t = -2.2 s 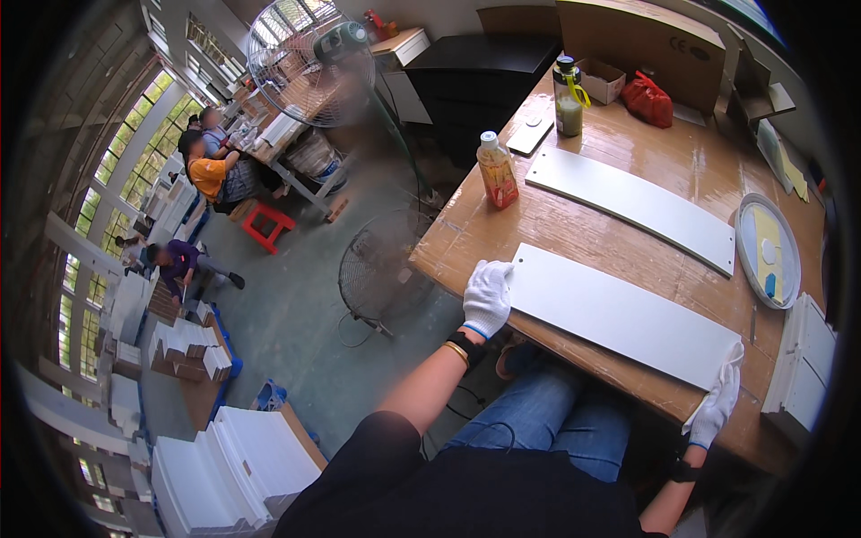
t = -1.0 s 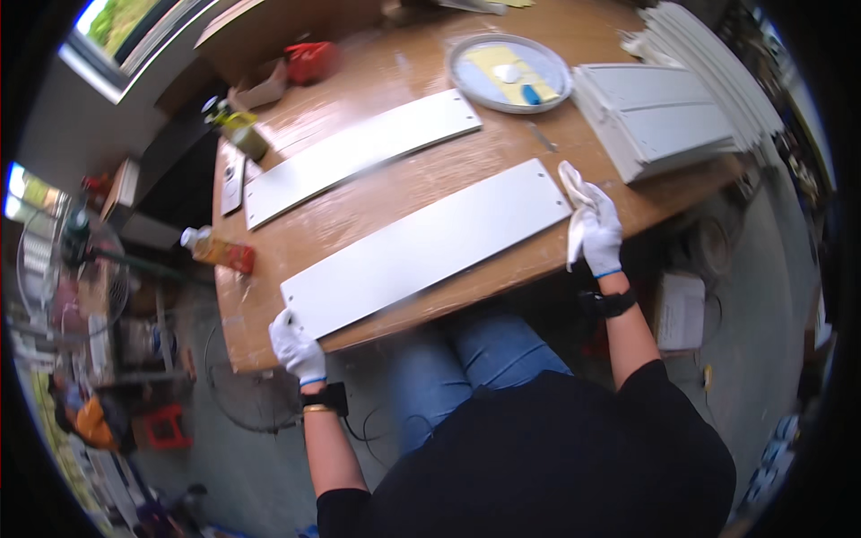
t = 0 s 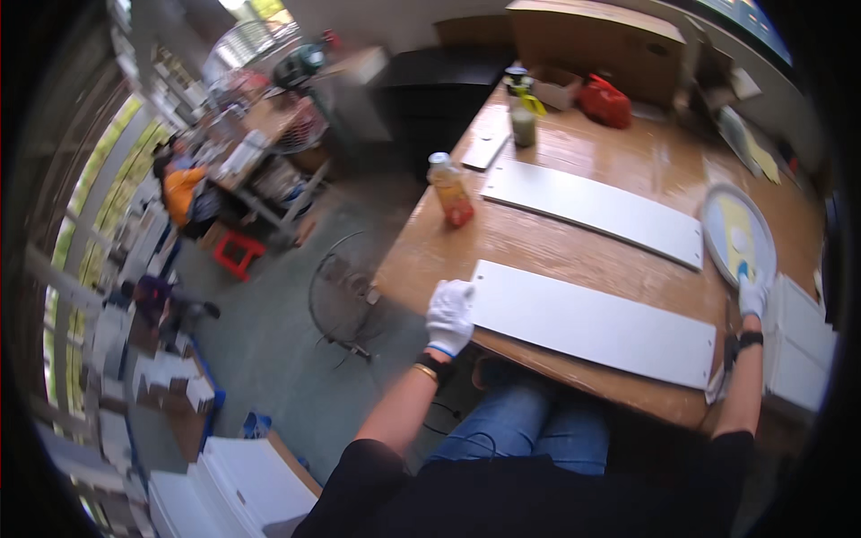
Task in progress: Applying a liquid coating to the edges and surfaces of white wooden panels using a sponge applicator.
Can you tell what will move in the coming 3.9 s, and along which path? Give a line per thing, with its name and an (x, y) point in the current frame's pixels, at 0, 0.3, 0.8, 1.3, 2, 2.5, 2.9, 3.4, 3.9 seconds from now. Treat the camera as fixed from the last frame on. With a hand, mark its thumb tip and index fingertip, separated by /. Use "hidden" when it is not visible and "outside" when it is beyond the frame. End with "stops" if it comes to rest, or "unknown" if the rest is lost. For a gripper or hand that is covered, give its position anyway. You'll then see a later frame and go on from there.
blue sponge applicator: (743, 270) (743, 270) (743, 255) (739, 252) (740, 254) (741, 254) (740, 254) (739, 247) (761, 248)
left hand: (464, 298)/(465, 290) (455, 301)/(457, 291) (455, 299)/(457, 291) (454, 300)/(457, 291) (454, 300)/(457, 290) (455, 300)/(457, 291) (454, 300)/(457, 291) (447, 303)/(452, 292) (441, 305)/(448, 292)
right hand: (742, 268)/(754, 263) (734, 259)/(746, 252) (750, 251)/(753, 246) (740, 258)/(743, 247) (742, 257)/(746, 250) (741, 257)/(745, 251) (740, 256)/(745, 250) (734, 255)/(737, 252) (742, 248)/(749, 245)

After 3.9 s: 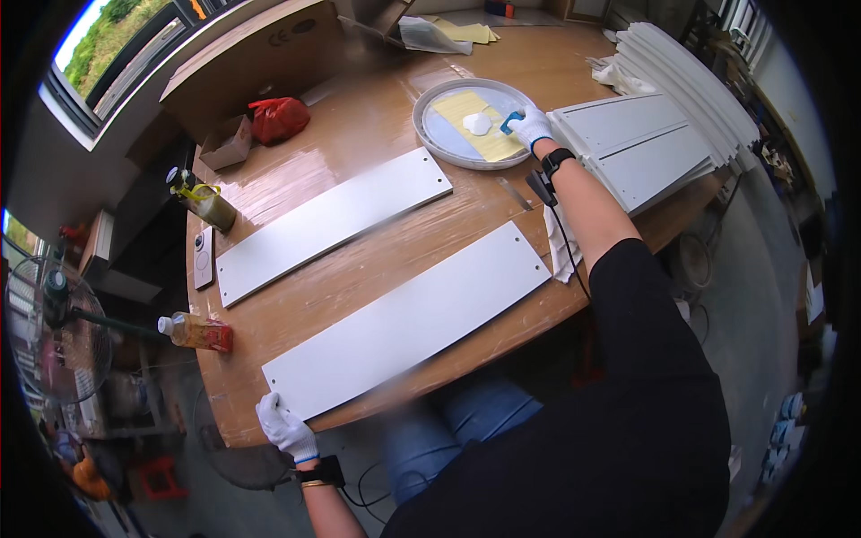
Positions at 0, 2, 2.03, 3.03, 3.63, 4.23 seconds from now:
blue sponge applicator: (511, 122) (492, 138) (488, 147) (280, 375) (244, 362) (243, 360)
left hand: (282, 411)/(276, 398) (278, 408)/(274, 396) (277, 408)/(274, 397) (299, 439)/(288, 428) (310, 419)/(294, 407) (315, 419)/(296, 407)
right hand: (509, 123)/(515, 114) (499, 121)/(504, 110) (496, 122)/(500, 114) (302, 346)/(291, 325) (255, 349)/(246, 337) (255, 348)/(246, 334)

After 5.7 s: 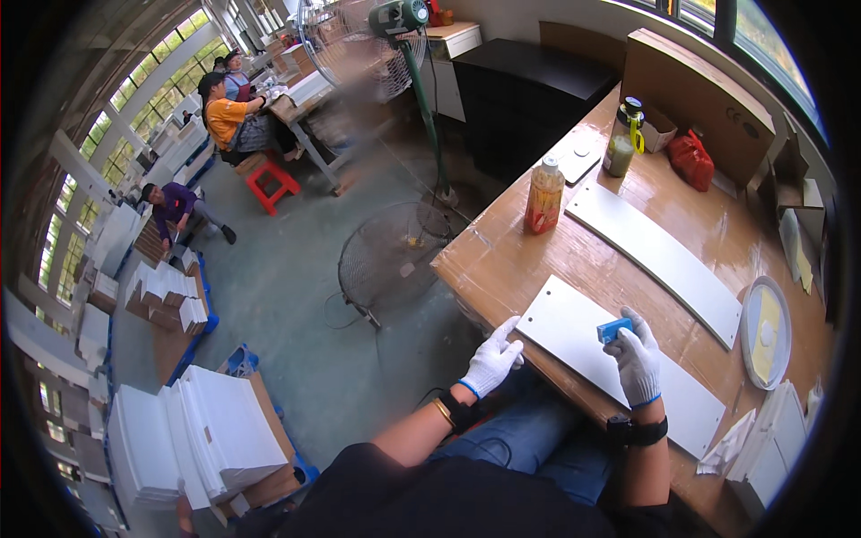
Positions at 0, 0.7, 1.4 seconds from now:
blue sponge applicator: (613, 330) (651, 322) (651, 334)
left hand: (519, 344)/(515, 319) (523, 347)/(515, 321) (509, 339)/(506, 336)
right hand: (622, 329)/(619, 311) (660, 321)/(659, 303) (659, 335)/(659, 316)

